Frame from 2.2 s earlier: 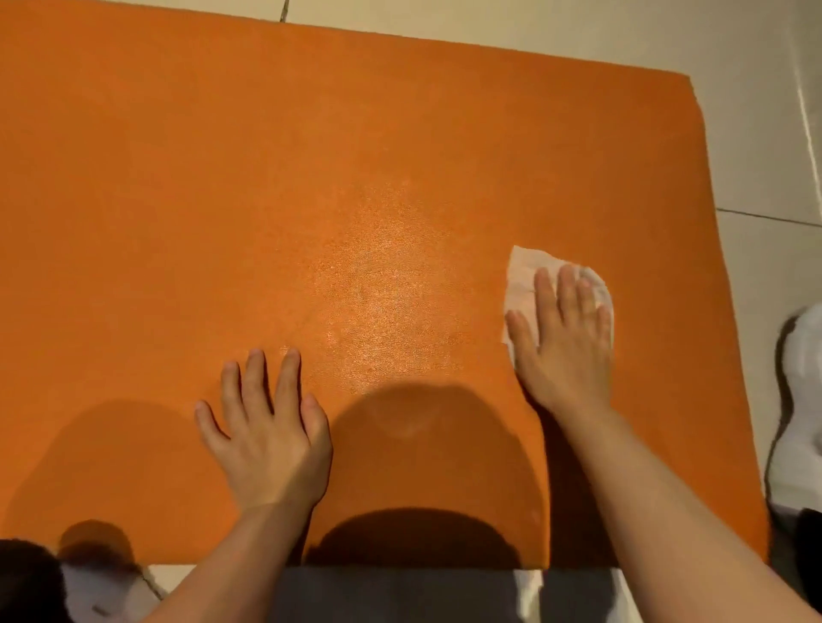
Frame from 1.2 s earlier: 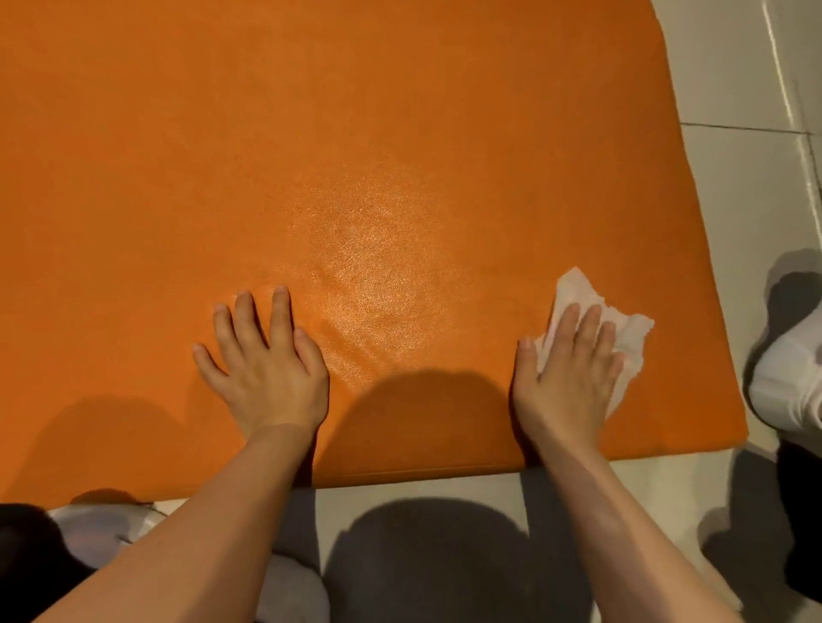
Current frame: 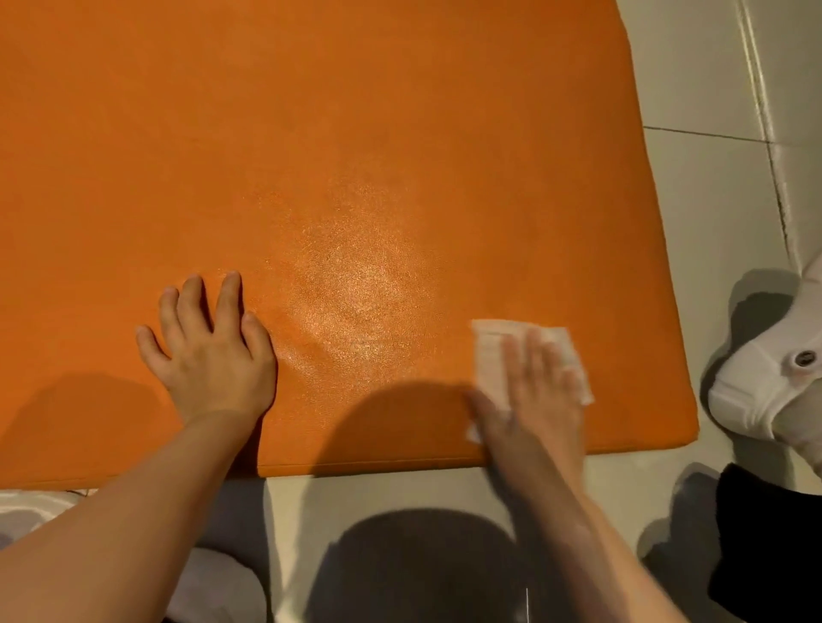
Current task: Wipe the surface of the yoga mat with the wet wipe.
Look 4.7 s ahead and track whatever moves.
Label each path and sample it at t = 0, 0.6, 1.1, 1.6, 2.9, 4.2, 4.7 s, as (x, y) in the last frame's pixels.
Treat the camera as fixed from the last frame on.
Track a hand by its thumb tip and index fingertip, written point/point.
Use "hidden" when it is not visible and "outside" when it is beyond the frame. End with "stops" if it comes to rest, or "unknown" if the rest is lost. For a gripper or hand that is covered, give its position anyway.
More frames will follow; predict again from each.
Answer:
white wet wipe: (527, 375) (458, 283) (572, 212) (520, 129) (475, 28) (606, 105) (650, 369)
left hand: (241, 317)/(222, 277) (239, 320)/(217, 282) (244, 314)/(218, 281) (245, 286)/(208, 275) (263, 189)/(222, 175) (263, 186)/(224, 171) (268, 183)/(226, 168)
right hand: (480, 389)/(511, 333) (406, 289)/(410, 246) (525, 199)/(551, 169) (481, 136)/(496, 100) (438, 15)/outside (600, 93)/(617, 74) (634, 362)/(654, 329)

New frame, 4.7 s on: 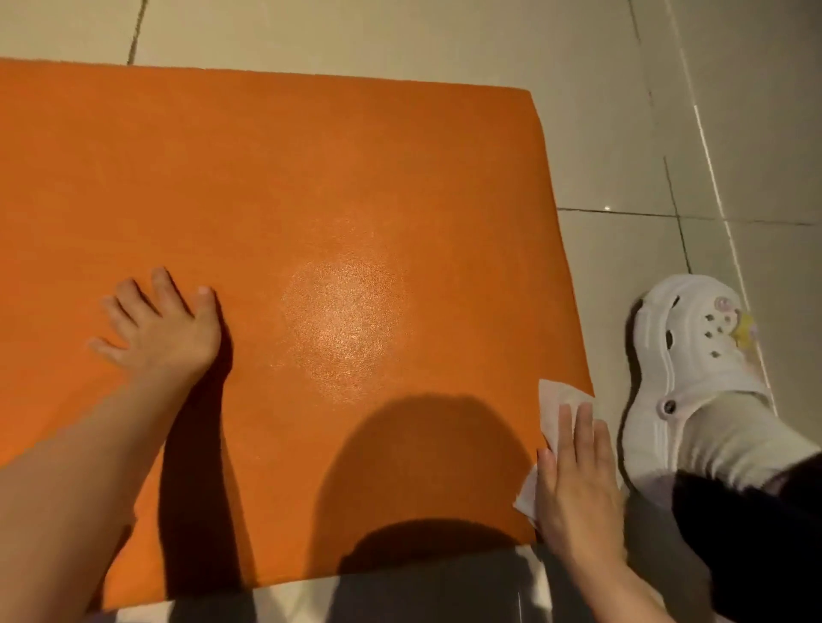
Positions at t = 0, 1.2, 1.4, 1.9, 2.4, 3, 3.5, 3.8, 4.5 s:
white wet wipe: (565, 450) (250, 513) (314, 475) (271, 509) hidden outside outside (598, 477) (529, 514)
left hand: (196, 288)/(157, 272) (134, 506)/(112, 451) (119, 589)/(118, 486) outside unknown
right hand: (549, 444)/(571, 406) (179, 581)/(200, 500) (274, 609)/(277, 489) (291, 622)/(241, 572) unknown

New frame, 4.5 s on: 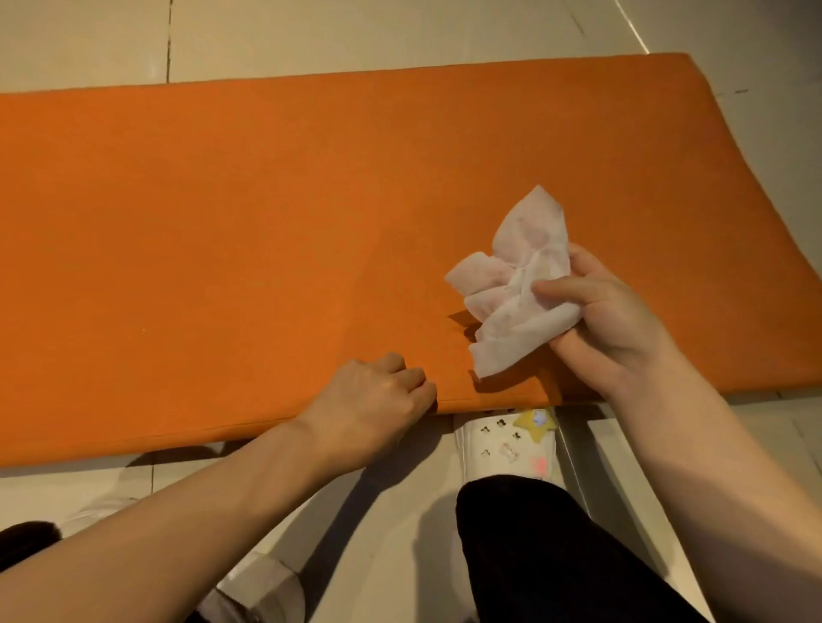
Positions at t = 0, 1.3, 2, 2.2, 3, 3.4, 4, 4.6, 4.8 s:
white wet wipe: (518, 283) (474, 344) (564, 307) (488, 340) (477, 327) (475, 280) (412, 291) (495, 259) (445, 260)
left hand: (407, 411)/(405, 404) (352, 414)/(348, 372) (315, 398)/(303, 337) (311, 400)/(302, 337) (318, 396)/(299, 301) (304, 349)/(298, 253) (322, 321)/(318, 243) (348, 199)/(332, 183) (346, 196)/(331, 181)
right hand: (528, 288)/(524, 244) (443, 351)/(442, 331) (511, 297)/(535, 268) (432, 327)/(452, 291) (421, 321)/(438, 284) (428, 283)/(443, 244) (370, 310)/(362, 278) (450, 267)/(459, 230) (409, 272)/(398, 244)

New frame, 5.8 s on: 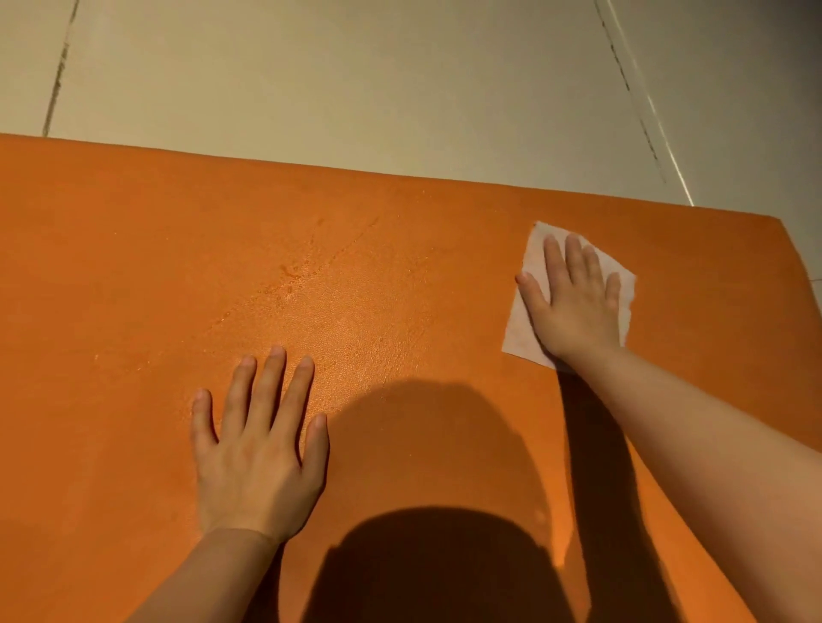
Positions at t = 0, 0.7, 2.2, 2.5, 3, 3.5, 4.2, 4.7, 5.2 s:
white wet wipe: (569, 298) (577, 240) (630, 376) (502, 413) (636, 498) outside outside outside outside
left hand: (315, 413)/(296, 363) (318, 414)/(302, 364) (316, 414)/(299, 360) (320, 411)/(305, 357) (315, 416)/(304, 360) outside/(269, 612) outside outside outside
right hand: (524, 272)/(552, 238) (539, 203)/(572, 185) (595, 349)/(618, 313) (450, 396)/(477, 343) (591, 473)/(612, 419) outside/(282, 541) outside outside outside

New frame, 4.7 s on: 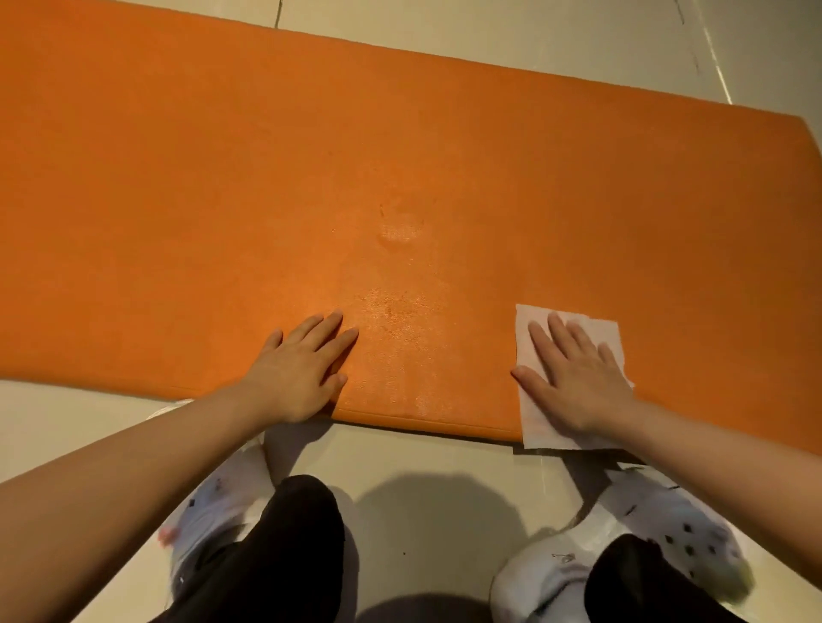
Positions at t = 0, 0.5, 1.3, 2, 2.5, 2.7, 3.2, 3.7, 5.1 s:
white wet wipe: (573, 376) (417, 351) (427, 314) (393, 283) (460, 263) (403, 261) (504, 168) (454, 102) (490, 112)
left hand: (347, 368)/(356, 319) (293, 362)/(277, 302) (272, 327)/(264, 286) (313, 255)/(301, 227) (326, 214)/(315, 190) (337, 187)/(327, 161) (335, 187)/(324, 168) (344, 190)/(325, 171) (350, 192)/(326, 172)
right hand: (516, 362)/(536, 317) (381, 350)/(372, 312) (384, 312)/(389, 279) (352, 285)/(349, 249) (423, 257)/(427, 229) (361, 263)/(357, 229) (471, 157)/(488, 138) (421, 90)/(427, 65) (460, 99)/(485, 77)

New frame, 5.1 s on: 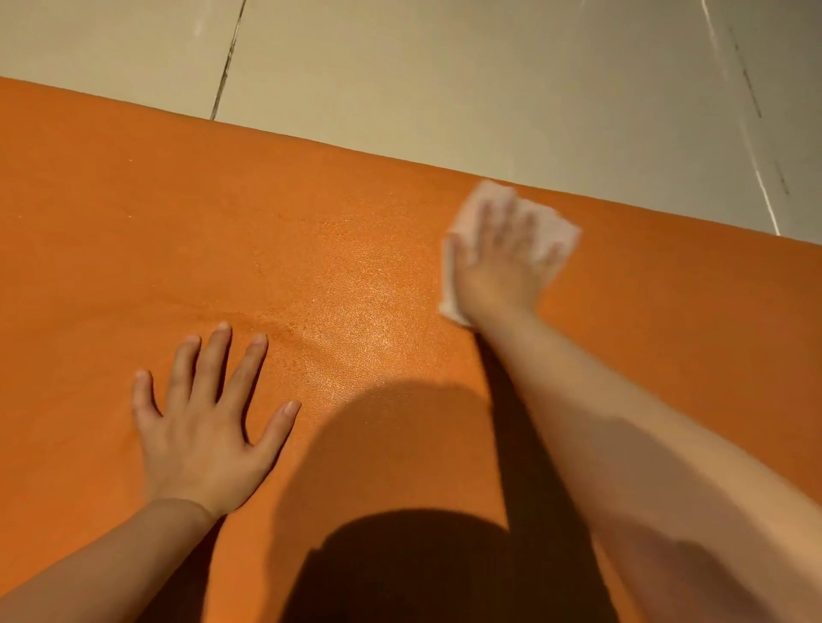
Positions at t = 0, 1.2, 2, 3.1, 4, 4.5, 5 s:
white wet wipe: (503, 253) (455, 424) outside outside outside outside (555, 603)
left hand: (290, 402)/(259, 348) (252, 495)/(239, 406) outside/(169, 571) outside outside outside outside
right hand: (460, 236)/(496, 200) (407, 418)/(421, 347) outside/(228, 552) outside outside outside (500, 579)/(540, 511)

